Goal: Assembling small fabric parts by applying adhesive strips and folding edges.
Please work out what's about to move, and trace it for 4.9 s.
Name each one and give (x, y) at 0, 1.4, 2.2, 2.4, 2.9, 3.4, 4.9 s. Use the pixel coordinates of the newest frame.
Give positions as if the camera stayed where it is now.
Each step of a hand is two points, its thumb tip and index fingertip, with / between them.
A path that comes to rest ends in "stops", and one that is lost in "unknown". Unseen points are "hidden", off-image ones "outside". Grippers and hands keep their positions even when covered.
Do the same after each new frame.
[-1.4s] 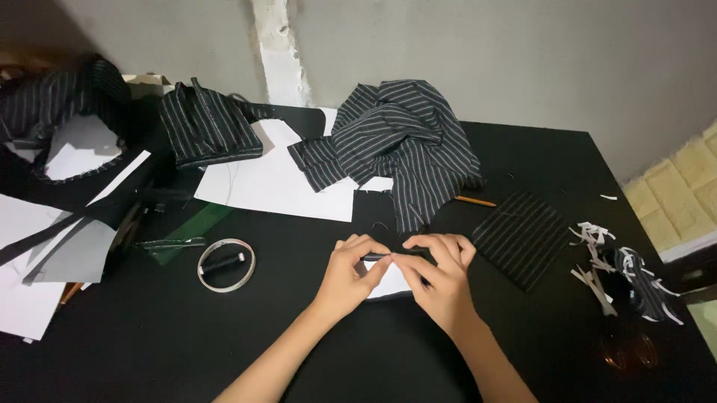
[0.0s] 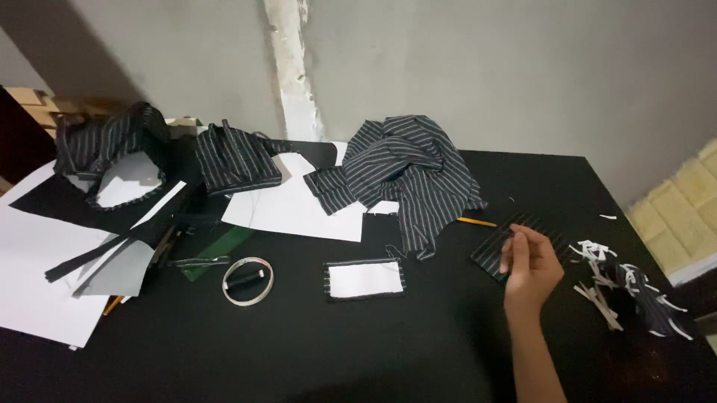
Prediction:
small pinstriped fabric piece with white backing: (364, 280) (391, 268) (391, 270) (392, 269) (397, 261) (404, 259) (385, 273)
left hand: outside/(542, 402) (390, 266)/(391, 262) (393, 271)/(393, 268) (393, 271)/(394, 269) (396, 274)/(396, 271) (394, 272)/(396, 272) (383, 267)/(386, 269)
right hand: (519, 235)/(512, 230) (401, 275)/(400, 274) (404, 274)/(401, 272) (403, 274)/(401, 272) (407, 276)/(403, 275) (408, 275)/(405, 280) (495, 250)/(489, 238)

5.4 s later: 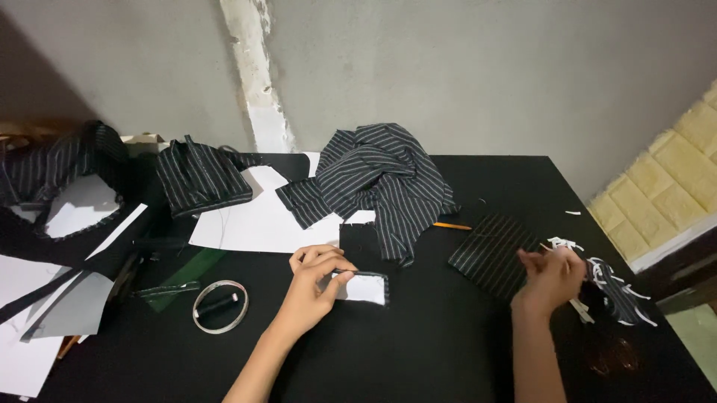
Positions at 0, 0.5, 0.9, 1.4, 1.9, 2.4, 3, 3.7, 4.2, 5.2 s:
small pinstriped fabric piece with white backing: (356, 287) (367, 298) (351, 270) (366, 292) (378, 307) (379, 308) (381, 311) (383, 315) (383, 314) (373, 299)
left hand: (351, 276)/(355, 277) (363, 284)/(366, 282) (337, 267)/(343, 267) (354, 276)/(366, 288) (366, 285)/(377, 294) (365, 284)/(377, 296) (370, 288)/(381, 299) (372, 290)/(382, 303) (371, 292)/(380, 306) (366, 283)/(367, 289)
right hand: (558, 251)/(557, 252) (377, 284)/(376, 275) (404, 285)/(397, 278) (524, 241)/(544, 222) (398, 284)/(390, 293) (401, 291)/(396, 296) (395, 296)/(390, 298) (396, 296)/(389, 301) (393, 295)/(386, 309) (395, 282)/(392, 277)

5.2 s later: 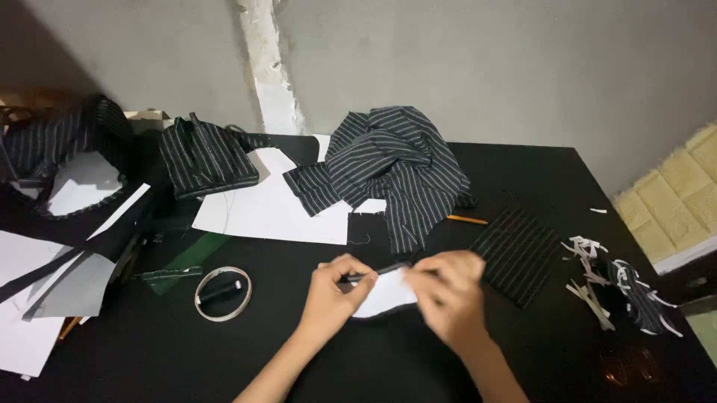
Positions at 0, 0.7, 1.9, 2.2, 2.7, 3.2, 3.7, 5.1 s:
small pinstriped fabric piece with white backing: (381, 293) (270, 220) (386, 286) (385, 284) (387, 275) (384, 269) (377, 269) (363, 299)
sewing needle with black thread: hidden hidden (385, 274) (386, 274) (387, 278) (382, 269) (372, 255) hidden
left hand: (375, 277)/(375, 283) (266, 221)/(263, 228) (381, 278)/(379, 276) (381, 279)/(381, 277) (382, 282)/(383, 280) (378, 273)/(379, 268) (362, 268)/(368, 270) (346, 281)/(359, 283)
right hand: (406, 277)/(402, 273) (501, 242)/(495, 246) (397, 284)/(390, 278) (398, 285)/(390, 277) (397, 288)/(390, 286) (392, 285)/(393, 291) (392, 285)/(381, 280) (491, 244)/(493, 252)

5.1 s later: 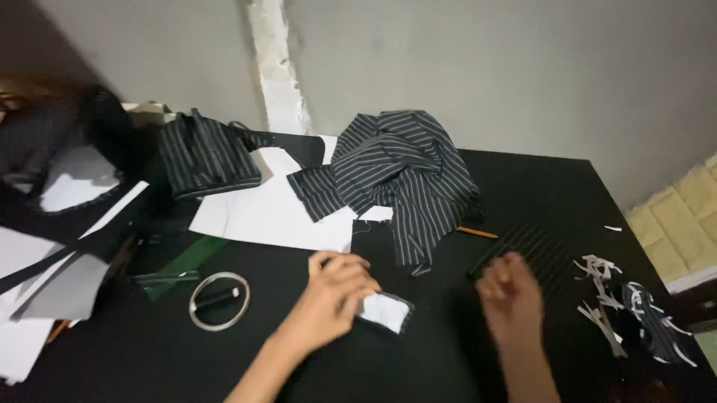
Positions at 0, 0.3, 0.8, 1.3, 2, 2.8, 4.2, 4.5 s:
small pinstriped fabric piece with white backing: (376, 309) (357, 266) (381, 300) (390, 316) (391, 323) (394, 329) (376, 306) (357, 265)
left hand: (361, 289)/(374, 292) (354, 251)/(355, 252) (381, 284)/(383, 286) (377, 287)/(384, 301) (378, 294)/(389, 308) (390, 306)/(388, 311) (377, 283)/(379, 289) (344, 262)/(348, 264)
right hand: (508, 259)/(509, 268) (577, 247)/(573, 245) (408, 275)/(407, 277) (401, 284)/(396, 293) (407, 290)/(395, 300) (398, 297)/(392, 297) (386, 287)/(384, 279) (389, 307)/(387, 317)

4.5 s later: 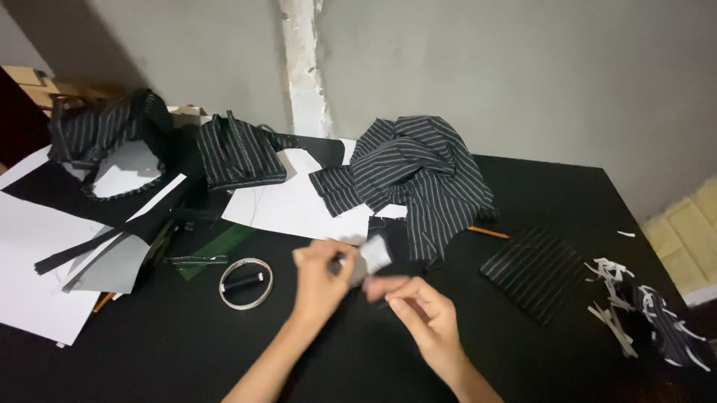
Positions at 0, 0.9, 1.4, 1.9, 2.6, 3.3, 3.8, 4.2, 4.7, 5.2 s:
small pinstriped fabric piece with white backing: (363, 259) (390, 287) (392, 288) (395, 278) (395, 278) (398, 300) (370, 271) (381, 291) (395, 310) (394, 313)
sewing needle with black thread: hidden hidden (396, 281) (394, 279) (393, 277) hidden hidden hidden (398, 293) (399, 298)
left hand: (350, 256)/(355, 258) (386, 276)/(387, 273) (390, 280)/(389, 275) (390, 283)/(391, 281) (386, 281)/(390, 277) (385, 285)/(394, 291) (363, 261)/(366, 263) (375, 271)/(381, 279) (387, 285)/(394, 296) (387, 290)/(398, 300)
right hand: (394, 299)/(392, 308) (409, 282)/(404, 276) (401, 286)/(396, 281) (402, 289)/(397, 284) (399, 289)/(400, 298) (398, 285)/(396, 286) (588, 265)/(596, 267) (511, 254)/(504, 243) (412, 283)/(403, 287) (418, 283)/(403, 294)

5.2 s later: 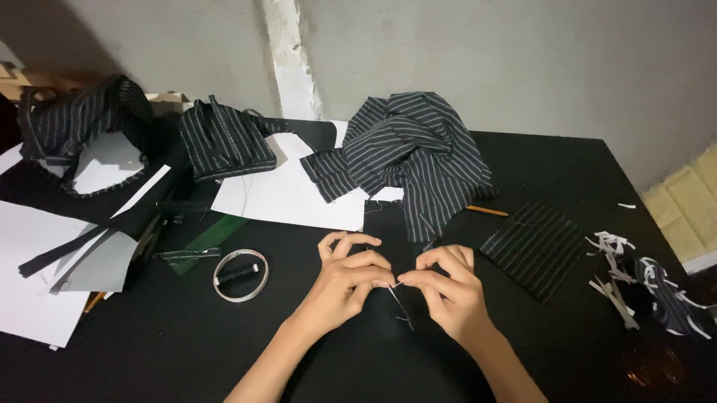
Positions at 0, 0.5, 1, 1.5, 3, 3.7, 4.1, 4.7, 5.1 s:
small pinstriped fabric piece with white backing: (392, 299) (391, 303) (405, 308) (386, 286) (390, 272) (391, 269) (388, 261) (351, 234) (353, 235)
sewing needle with black thread: (397, 284) hidden hidden hidden (392, 263) (388, 259) (385, 257) hidden hidden
left hand: (385, 276)/(396, 286) (377, 278)/(390, 293) (398, 291)/(399, 294) (389, 272)/(390, 273) (385, 263)/(384, 259) (391, 273)/(393, 275) (384, 263)/(385, 260) (341, 235)/(342, 234) (340, 231)/(341, 228)
right hand: (416, 268)/(401, 280) (407, 276)/(396, 292) (405, 275)/(402, 283) (400, 271)/(394, 266) (397, 271)/(394, 263) (400, 271)/(397, 274) (393, 273)/(395, 283) (390, 278)/(374, 272) (457, 238)/(429, 231)

